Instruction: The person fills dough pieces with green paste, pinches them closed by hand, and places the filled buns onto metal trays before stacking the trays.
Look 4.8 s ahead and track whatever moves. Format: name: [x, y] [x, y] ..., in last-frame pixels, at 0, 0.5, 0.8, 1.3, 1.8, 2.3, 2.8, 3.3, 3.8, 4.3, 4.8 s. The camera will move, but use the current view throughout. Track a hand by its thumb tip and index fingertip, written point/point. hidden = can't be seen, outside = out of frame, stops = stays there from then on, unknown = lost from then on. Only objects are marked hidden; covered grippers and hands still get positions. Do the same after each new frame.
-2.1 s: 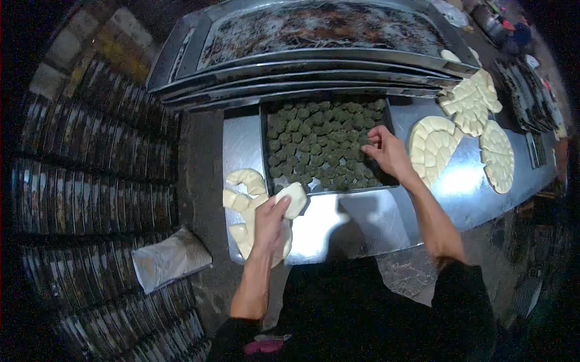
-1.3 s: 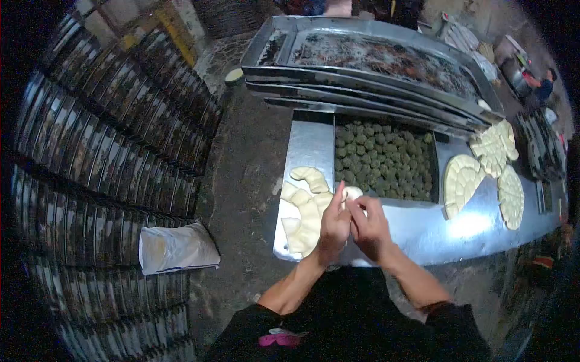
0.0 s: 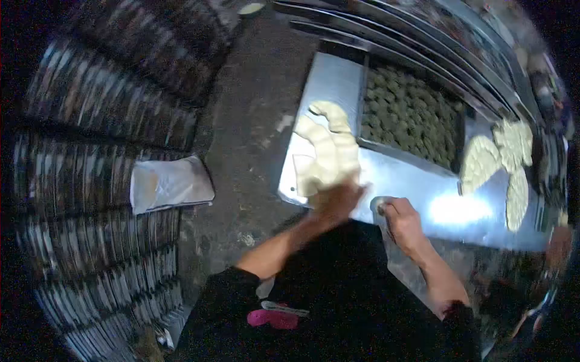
pale dough piece: [380, 207] [386, 214] [388, 218] [504, 77] stops
pale dough piece: [303, 166] [309, 169] [234, 138] [372, 146] [412, 145] [332, 147] [400, 129] [390, 142] [358, 168] [380, 154] [378, 210]
green paste ball: hidden hidden hidden hidden hidden hidden [412, 128] [387, 142] hidden hidden hidden
left hand: [363, 196]/[362, 178] [307, 168]/[301, 159] [231, 130]/[230, 129] [370, 137]/[366, 129] [399, 139]/[396, 145] [337, 151]/[336, 150] [395, 128]/[398, 128] [389, 150]/[384, 129] [350, 142]/[368, 159] [371, 131]/[382, 136] [318, 187]/[308, 174]
right hand: [390, 215]/[385, 205] [368, 184]/[373, 164] [394, 217]/[397, 203] [511, 82]/[512, 80] [417, 145]/[411, 146] [401, 140]/[402, 130] [418, 133]/[422, 124] [406, 157]/[407, 147] [372, 174]/[380, 160] [386, 155]/[385, 143] [382, 220]/[379, 214]

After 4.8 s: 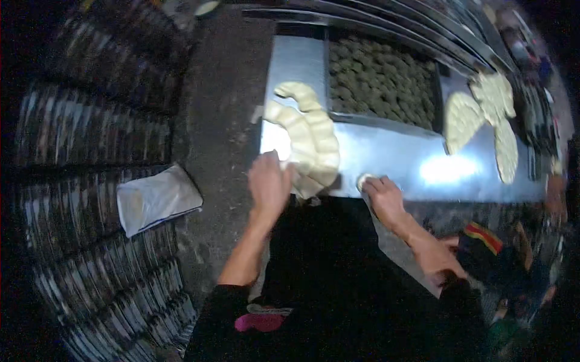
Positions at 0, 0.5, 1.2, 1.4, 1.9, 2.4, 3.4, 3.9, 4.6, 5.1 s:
pale dough piece: [365, 183] [360, 189] [450, 7] [439, 11] stops
pale dough piece: hidden [291, 171] [286, 148] [339, 123] [387, 135] [309, 136] [342, 121] [341, 144] [351, 122] [363, 180]
left hand: [297, 170]/[284, 160] [287, 171]/[274, 163] [284, 144]/[275, 131] [342, 121]/[338, 113] [375, 121]/[373, 130] [318, 131]/[315, 122] [346, 121]/[344, 109] [337, 127]/[346, 121] [342, 97]/[353, 108] [308, 179]/[292, 178]
right hand: [371, 193]/[367, 187] [347, 153]/[353, 132] [459, 15]/[459, 11] [432, 20]/[431, 15] [403, 111]/[386, 123] [417, 80]/[421, 82] [356, 111]/[352, 104] [358, 154]/[360, 128] [359, 119]/[356, 107] [373, 190]/[370, 188]

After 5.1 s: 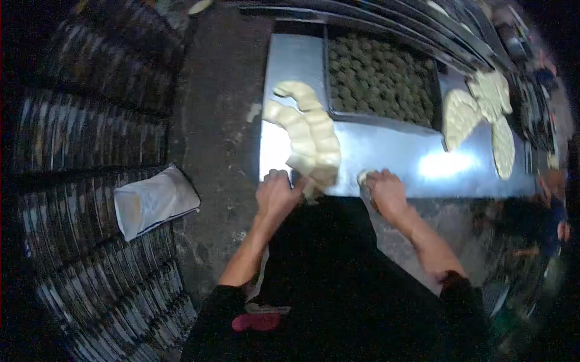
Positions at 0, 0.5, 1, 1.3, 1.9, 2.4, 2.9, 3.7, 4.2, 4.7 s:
pale dough piece: [364, 179] [415, 86] outside outside stops
pale dough piece: [297, 182] [293, 207] [287, 162] [333, 133] [367, 132] [302, 149] [351, 112] [349, 140] [349, 119] [357, 174]
green paste ball: hidden hidden hidden hidden hidden [411, 61] [355, 107] hidden hidden hidden
left hand: [310, 180]/[293, 179] [292, 210]/[286, 190] [286, 154]/[282, 143] [338, 132]/[330, 121] [343, 125]/[348, 131] [309, 147]/[300, 136] [341, 112]/[348, 108] [340, 131]/[337, 112] [327, 92]/[353, 110] [347, 175]/[341, 166]
right hand: [374, 189]/[371, 187] [352, 165]/[357, 147] [452, 4]/outside outside [377, 128]/[374, 126] [413, 64]/[423, 66] [361, 119]/[363, 101] [366, 145]/[365, 118] [361, 128]/[365, 113] [366, 188]/[362, 175]

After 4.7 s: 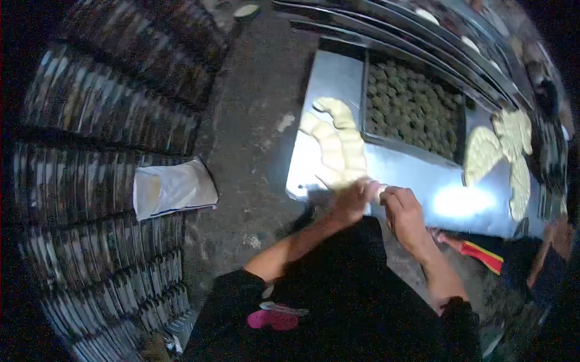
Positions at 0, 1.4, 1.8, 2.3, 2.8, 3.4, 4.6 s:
pale dough piece: [380, 194] [396, 1] stops
pale dough piece: hidden [281, 203] [303, 193] [389, 157] [311, 156] [363, 128] [369, 143]
left hand: [370, 194]/[365, 185] [278, 196]/[276, 190] [300, 180]/[298, 177] [372, 141]/[372, 147] [312, 161]/[310, 156] [353, 130]/[356, 123] [346, 118]/[372, 132]
right hand: [387, 207]/[384, 195] [409, 10]/[406, 3] [421, 11]/[424, 10] [401, 126]/[392, 141] [390, 118]/[392, 114] [371, 134]/[372, 116] [376, 159]/[379, 146]

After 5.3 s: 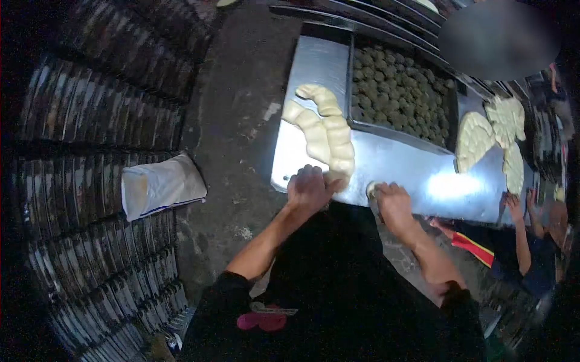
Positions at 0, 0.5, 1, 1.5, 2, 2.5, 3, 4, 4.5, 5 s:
pale dough piece: [372, 190] [372, 197] outside outside stops
pale dough piece: hidden [304, 215] [262, 183] [310, 102] [349, 119] [295, 147] [350, 121] [356, 130] [370, 187] [402, 171]
green paste ball: hidden hidden hidden hidden hidden [363, 52] [348, 122] hidden hidden hidden
left hand: [337, 183]/[320, 175] [303, 206]/[301, 199] [261, 176]/[254, 171] [295, 95]/[296, 94] [329, 133]/[332, 130] [289, 143]/[291, 141] [348, 121]/[346, 111] [329, 103]/[356, 119] [336, 147]/[339, 149] [300, 115]/[289, 107]
right hand: [380, 200]/[377, 196] [361, 170]/[368, 150] outside [316, 108]/[318, 94] [349, 149]/[349, 146] [367, 59]/[365, 47] [359, 111]/[354, 104] [363, 146]/[367, 128] [381, 198]/[377, 188] [357, 170]/[362, 147]

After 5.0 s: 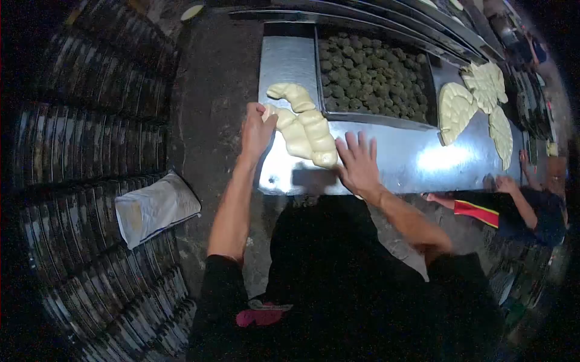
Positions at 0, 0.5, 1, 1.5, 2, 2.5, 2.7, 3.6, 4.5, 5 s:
pale dough piece: [382, 155] [407, 136] [475, 21] [473, 23] [473, 23] [473, 23] [473, 23] [473, 23] [473, 23] hidden
pale dough piece: [269, 114] [242, 148] [267, 181] [335, 106] [298, 135] [303, 115] [344, 96] [327, 148] [353, 158] hidden
pale dough piece: [284, 119] [284, 119] [284, 119] [284, 119] [284, 119] [284, 119] [284, 119] [284, 119] [284, 119] [282, 132]
green paste ball: hidden hidden hidden hidden hidden [402, 56] [368, 83] hidden hidden hidden
left hand: [273, 116]/[262, 110] [240, 152]/[227, 146] [269, 175]/[258, 171] [325, 92]/[328, 96] [295, 132]/[298, 128] [301, 116]/[300, 113] [337, 97]/[340, 94] [314, 136]/[318, 120] [341, 149]/[343, 151] [280, 137]/[277, 124]
right hand: [339, 160]/[340, 137] [416, 134]/[416, 116] [474, 20]/[475, 18] [341, 105]/[342, 92] [317, 149]/[317, 140] [397, 61]/[406, 53] [378, 86]/[379, 72] [345, 156]/[341, 129] [364, 172]/[360, 164] [350, 152]/[353, 128]

